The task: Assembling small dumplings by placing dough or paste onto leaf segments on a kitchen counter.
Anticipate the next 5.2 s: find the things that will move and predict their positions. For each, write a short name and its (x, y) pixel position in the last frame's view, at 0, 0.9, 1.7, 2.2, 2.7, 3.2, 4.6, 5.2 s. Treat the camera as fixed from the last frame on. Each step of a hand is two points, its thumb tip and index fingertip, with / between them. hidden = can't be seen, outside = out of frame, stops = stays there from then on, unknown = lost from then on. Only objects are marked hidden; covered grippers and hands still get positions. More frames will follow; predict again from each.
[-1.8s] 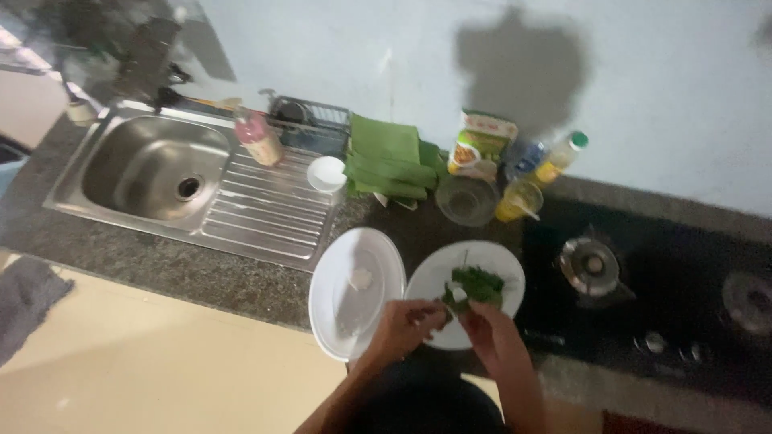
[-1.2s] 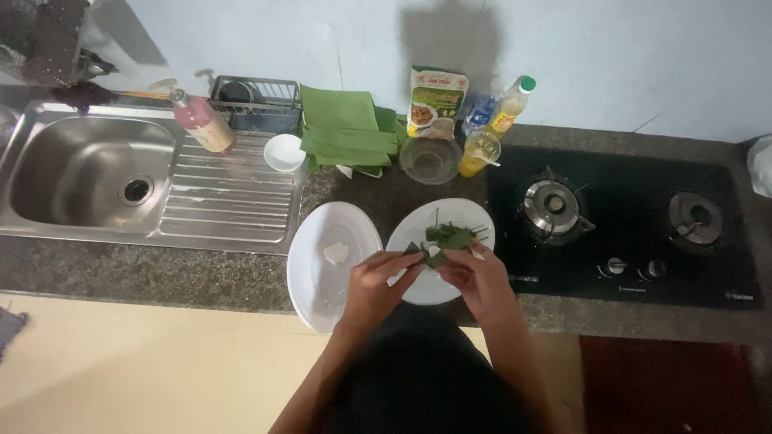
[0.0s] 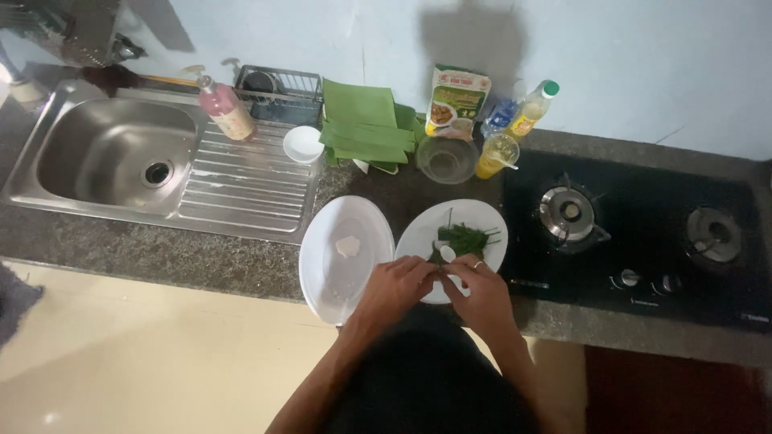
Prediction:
small folded banana leaf packet: (435, 260) (411, 249) (317, 247) (315, 245) (357, 247) (405, 258) (413, 263) (392, 251)
thin banana leaf strip: hidden (444, 274) (586, 224) (388, 183) (374, 254) (417, 226) (402, 242) (397, 260)
left hand: (434, 275)/(436, 272) (419, 253)/(419, 249) (313, 246)/(316, 243) (313, 241)/(315, 238) (353, 245)/(356, 242) (404, 263)/(403, 238) (412, 269)/(405, 255) (385, 252)/(388, 247)
right hand: (442, 276)/(440, 270) (452, 276)/(450, 275) (644, 237)/(629, 233) (413, 178)/(417, 176) (378, 266)/(373, 263) (425, 237)/(422, 239) (420, 243)/(394, 248) (423, 269)/(419, 246)

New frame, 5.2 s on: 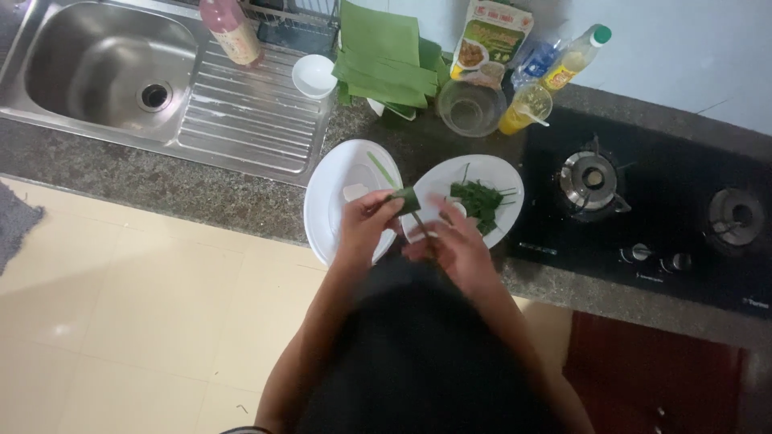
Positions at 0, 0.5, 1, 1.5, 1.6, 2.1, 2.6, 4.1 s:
small folded banana leaf packet: (407, 200) (406, 201) (418, 212) (402, 214) (403, 215) (406, 222) (403, 220) (400, 205)
thin banana leaf strip: (410, 210) (412, 222) (427, 173) (397, 189) (399, 189) (415, 196) (412, 232) hidden
right hand: (438, 222)/(434, 197) (413, 248)/(401, 237) (426, 183)/(428, 181) (401, 207)/(402, 186) (396, 207)/(402, 187) (400, 192)/(400, 207) (403, 212)/(404, 212) (403, 200)/(398, 194)

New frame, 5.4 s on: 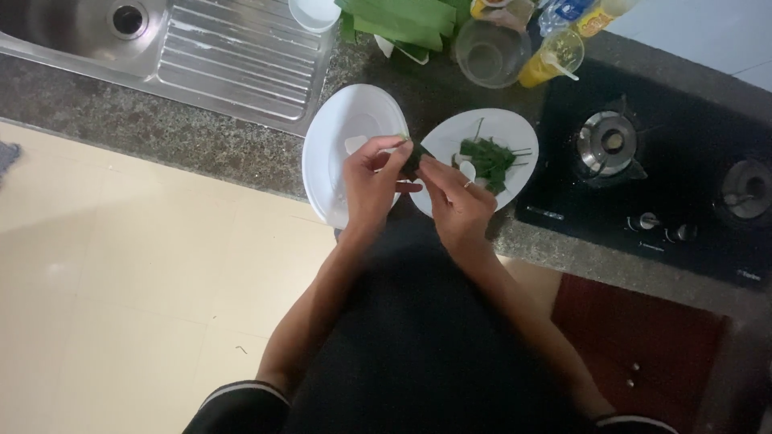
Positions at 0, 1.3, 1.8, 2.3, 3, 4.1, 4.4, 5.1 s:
thin banana leaf strip: hidden (423, 153) (428, 154) (429, 159) (428, 164) (422, 166) (422, 170) (420, 179)
right hand: (417, 174)/(421, 157) (415, 179)/(441, 148) (438, 170)/(444, 160) (445, 165)/(445, 151) (441, 169)/(437, 162) (429, 177)/(426, 162) (427, 181)/(418, 173) (423, 188)/(420, 190)

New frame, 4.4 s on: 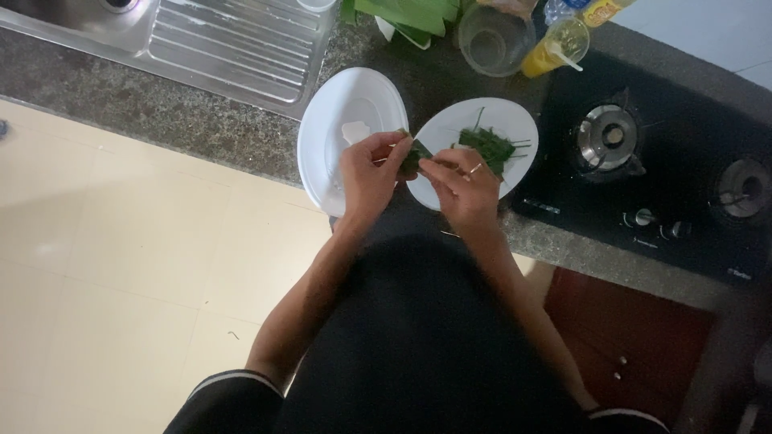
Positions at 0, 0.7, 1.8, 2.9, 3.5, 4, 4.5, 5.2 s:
small folded banana leaf packet: (413, 158) (413, 148) (398, 160) (399, 149) (397, 152) (405, 158) (411, 156) (442, 159)
thin banana leaf strip: (421, 158) (418, 167) (416, 181) (408, 172) (400, 173) (391, 137) (398, 136) (417, 122)
left hand: (410, 140)/(408, 133) (397, 131)/(399, 122) (361, 119)/(364, 114) (359, 108)/(360, 108) (360, 111)/(362, 113) (368, 111)/(370, 117) (375, 105)/(378, 112) (428, 125)/(427, 131)
right hand: (425, 169)/(417, 161) (422, 176)/(419, 178) (432, 197)/(426, 201) (415, 193)/(413, 199) (411, 197)/(409, 205) (423, 198)/(417, 207) (443, 191)/(434, 191) (482, 170)/(478, 170)

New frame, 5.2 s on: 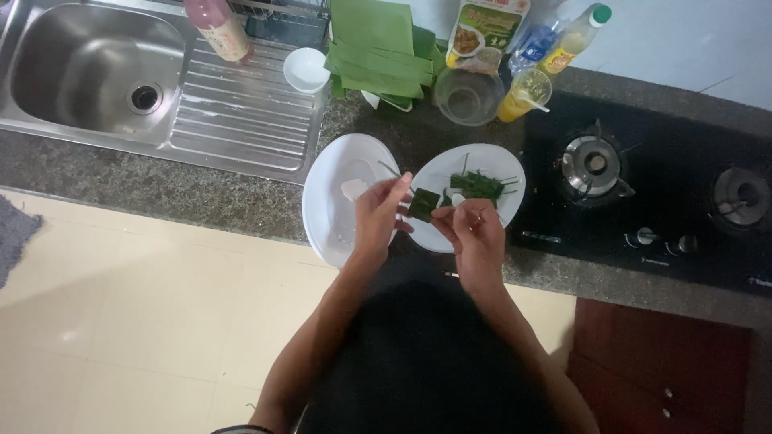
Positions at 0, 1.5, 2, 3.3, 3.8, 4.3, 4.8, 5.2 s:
thin banana leaf strip: (397, 175) (429, 191) hidden (445, 180) (447, 170) (443, 180) (439, 189) (437, 197)
left hand: (406, 176)/(409, 181) (422, 191)/(426, 181) (421, 189)/(420, 177) (431, 190)/(433, 176) (425, 187)/(430, 178) (421, 193)/(428, 186) (422, 197)/(432, 191) (421, 198)/(432, 197)
right hand: (460, 210)/(457, 210) (438, 183)/(435, 184) (429, 187)/(430, 170) (458, 176)/(462, 165) (432, 197)/(439, 179) (427, 200)/(429, 178) (437, 200)/(434, 199) (442, 204)/(431, 209)

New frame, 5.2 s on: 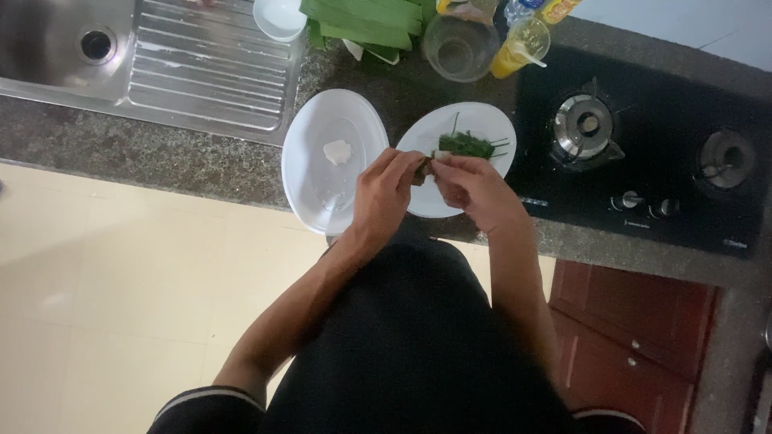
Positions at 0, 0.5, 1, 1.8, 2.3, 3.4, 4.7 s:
small folded banana leaf packet: (421, 171) (417, 177) (420, 175) (416, 179) (420, 179) (410, 170) (408, 160)
thin banana leaf strip: (431, 158) hidden hidden (428, 163) (431, 164) (429, 162) (384, 149)
left hand: (414, 159)/(426, 158) (415, 164)/(425, 155) (414, 166)/(423, 157) (411, 170)/(418, 162) (410, 173)/(420, 164) (404, 163)/(407, 154) (368, 141)/(377, 144)
right hand: (436, 166)/(425, 172) (416, 165)/(427, 161) (427, 171)/(426, 178) stops

